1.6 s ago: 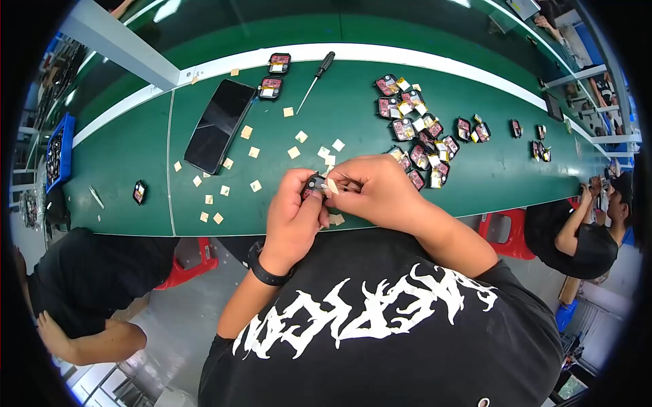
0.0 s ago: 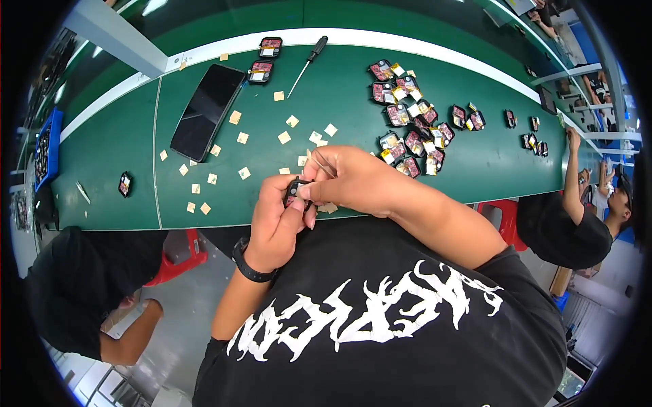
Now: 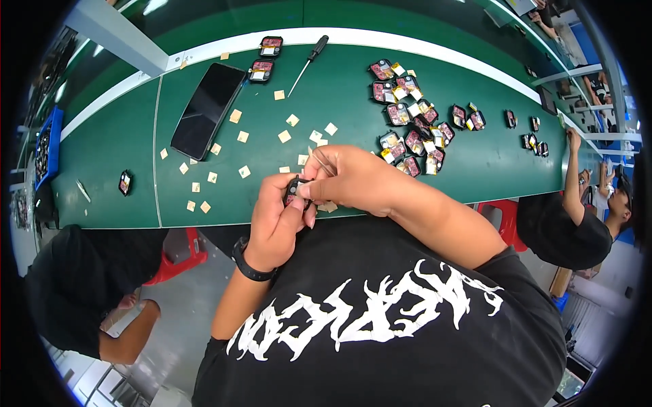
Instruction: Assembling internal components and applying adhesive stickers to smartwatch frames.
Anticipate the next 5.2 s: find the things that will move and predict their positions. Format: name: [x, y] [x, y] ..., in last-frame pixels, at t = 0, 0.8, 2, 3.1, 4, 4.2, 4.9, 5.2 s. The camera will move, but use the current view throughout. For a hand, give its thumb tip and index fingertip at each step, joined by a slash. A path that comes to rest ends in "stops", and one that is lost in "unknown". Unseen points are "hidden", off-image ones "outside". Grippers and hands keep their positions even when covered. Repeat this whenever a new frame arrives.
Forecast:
metal tweezers: [323, 165] [323, 163] [416, 185] hidden hidden hidden [375, 182] [362, 190]
black smartwatch frame with red circuit board: [297, 191] [289, 198] [315, 203] [245, 185] [130, 166] stops
black smartwatch frame with red circuit board: hidden hidden [370, 193] [370, 193] [327, 185] [312, 186] [309, 212] [235, 186]
black smartwatch frame with red circuit board: [391, 144] [391, 144] [391, 144] [391, 144] [391, 144] [391, 144] [369, 160] [357, 174]
left hand: [296, 199]/[302, 178] [291, 201]/[285, 175] [314, 216]/[318, 190] [225, 192]/[229, 178] [343, 196]/[335, 156] [324, 195]/[321, 159] [314, 233]/[302, 157] [236, 194]/[226, 157]
right hand: [302, 191]/[306, 183] [292, 189]/[297, 186] [402, 182]/[403, 168] [393, 203]/[403, 181] [337, 187]/[348, 179] [380, 184]/[386, 168] [376, 181]/[375, 162] [369, 192]/[361, 175]

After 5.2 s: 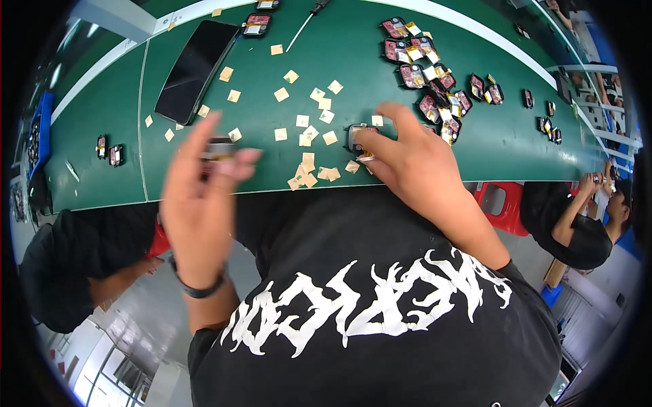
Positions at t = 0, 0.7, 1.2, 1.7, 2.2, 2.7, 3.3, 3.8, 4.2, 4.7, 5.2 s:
metal tweezers: [367, 158] [387, 153] [367, 147] [347, 142] [346, 144] [335, 142] [350, 133] [364, 140] [358, 132] [362, 118] [362, 198]
black smartwatch frame with red circuit board: [217, 155] [142, 154] [114, 155] [114, 155] [114, 155] [114, 155] [114, 155] [114, 155] [114, 155] [114, 155] hidden
black smartwatch frame with red circuit board: [362, 139] [354, 130] [320, 131] [319, 141] [317, 139] [319, 140] [318, 138] [323, 140] [321, 139] [322, 150] [316, 219]
tan adhesive backing square: hidden [345, 130] [325, 126] [323, 138] [324, 139] [316, 148] [331, 124] [344, 125] [339, 112] [345, 102] [339, 186]
left hand: [220, 163]/[209, 121] [147, 129]/[134, 117] [320, 157]/[331, 115] [328, 151]/[328, 121] [323, 148]/[331, 126] [329, 153]/[334, 122] [323, 143]/[334, 135] [320, 144]/[330, 139] [321, 148]/[329, 139] [325, 162]/[337, 147] [313, 225]/[315, 191]
right hand: [375, 161]/[366, 141] [358, 151]/[379, 131] [363, 146]/[353, 138] [370, 151]/[372, 148] [360, 154]/[364, 144] [337, 154]/[329, 138] [347, 145]/[352, 137] [341, 146]/[347, 146] [334, 140]/[344, 143] [331, 149]/[342, 135] [331, 225]/[352, 212]

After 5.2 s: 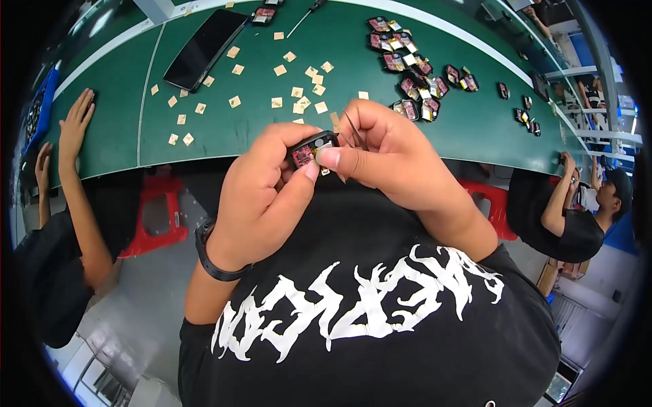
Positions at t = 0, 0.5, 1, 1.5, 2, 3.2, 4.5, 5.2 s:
metal tweezers: [356, 132] [363, 119] [388, 129] [357, 139] [333, 148] [431, 119] hidden [326, 115]
black smartwatch frame with red circuit board: [313, 151] [320, 126] [324, 108] [324, 107] [311, 117] [199, 124] [115, 117] [115, 117]
black smartwatch frame with red circuit board: [406, 110] [406, 110] [406, 110] [406, 110] [406, 110] [406, 112] [301, 114] [309, 119]
left hand: [307, 170]/[311, 138] [295, 134]/[319, 118] [306, 128]/[322, 95] [304, 126]/[324, 94] [291, 135]/[313, 103] [194, 126]/[196, 106] [303, 119]/[309, 96] [307, 121]/[320, 109]
right hand: [327, 156]/[346, 150] [339, 145]/[347, 133] [367, 150]/[394, 127] [388, 149]/[382, 120] [360, 157]/[356, 126] [418, 127]/[422, 105] [325, 102]/[334, 104] [338, 124]/[347, 122]

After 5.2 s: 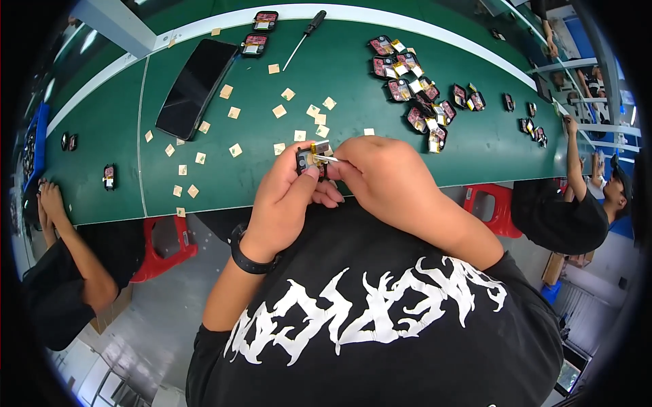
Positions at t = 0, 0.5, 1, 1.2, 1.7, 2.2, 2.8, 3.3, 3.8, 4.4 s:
metal tweezers: [330, 159] [348, 156] [348, 166] [346, 156] [343, 168] [354, 163] [347, 144] [332, 148] [344, 155] hidden
black smartwatch frame with red circuit board: [312, 160] [312, 166] [311, 169] [316, 172] [315, 172] [316, 172] [321, 169] [310, 173] [309, 177] [318, 171]
tan adhesive backing square: [318, 159] [322, 150] [324, 162] [330, 149] [326, 160] [328, 158] [339, 127] [325, 138] [337, 146] hidden
left hand: [311, 166]/[323, 148] [310, 170]/[323, 156] [314, 175]/[325, 159] [319, 176]/[328, 162] [321, 176]/[328, 166] [324, 178]/[329, 164] [321, 182]/[331, 161] [314, 184]/[326, 164] [311, 166]/[320, 167] [319, 180]/[315, 165]
right hand: [343, 167]/[352, 165] [332, 162]/[327, 147] [336, 177]/[329, 168] [332, 170]/[327, 165] [330, 176]/[332, 174] [335, 168]/[332, 165] [325, 162]/[327, 156] [312, 168]/[316, 166] [331, 160]/[322, 164] [330, 167]/[334, 171]

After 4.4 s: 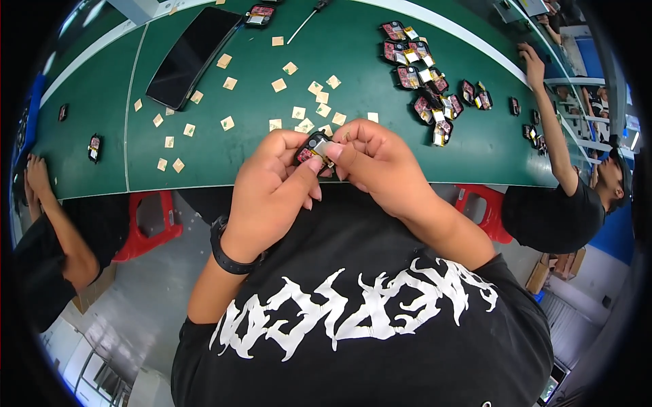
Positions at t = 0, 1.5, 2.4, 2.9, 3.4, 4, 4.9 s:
metal tweezers: hidden hidden [406, 164] [371, 130] [345, 148] [332, 140] [339, 140]
black smartwatch frame with red circuit board: [317, 152] [326, 204] [108, 154] stops
black smartwatch frame with red circuit board: [424, 110] [424, 110] [384, 121] [308, 136] [308, 134] [312, 135] [302, 143]
left hand: [315, 163]/[313, 146] [302, 204]/[302, 167] [195, 112]/[195, 92] [309, 145]/[310, 116] [310, 139]/[309, 116] [304, 133]/[313, 118] [291, 129]/[306, 121]
right hand: [329, 149]/[333, 154] [371, 214]/[370, 198] [395, 150]/[396, 135] [363, 142]/[365, 124] [342, 156]/[366, 155] [357, 154]/[351, 143] [340, 152]/[345, 147]

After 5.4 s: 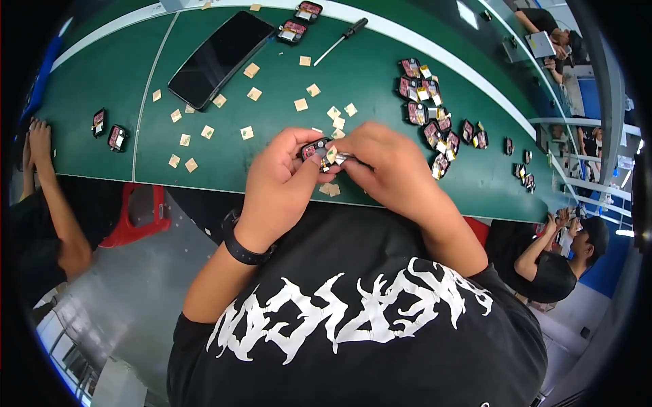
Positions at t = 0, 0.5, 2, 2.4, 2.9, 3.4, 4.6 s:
metal tweezers: [351, 158] [354, 155] hidden [353, 146] [355, 168] hidden [372, 237]
black smartwatch frame with red circuit board: [318, 156] [310, 156] [302, 156] [304, 161] [323, 195] [342, 229] [336, 222]
tan adhesive backing square: [331, 155] hidden hidden [340, 119] [345, 150] [365, 194] hidden
left hand: [317, 157]/[323, 137] [315, 156]/[315, 140] [307, 168]/[308, 146] [303, 171]/[305, 149] [307, 202]/[309, 144] [301, 231]/[321, 177] [291, 214]/[309, 179]
right hand: [350, 166]/[335, 149] [338, 160]/[338, 155] [322, 160]/[322, 159] [317, 159]/[321, 145] [326, 191]/[330, 157] [343, 236]/[343, 186] [387, 235]/[394, 224]

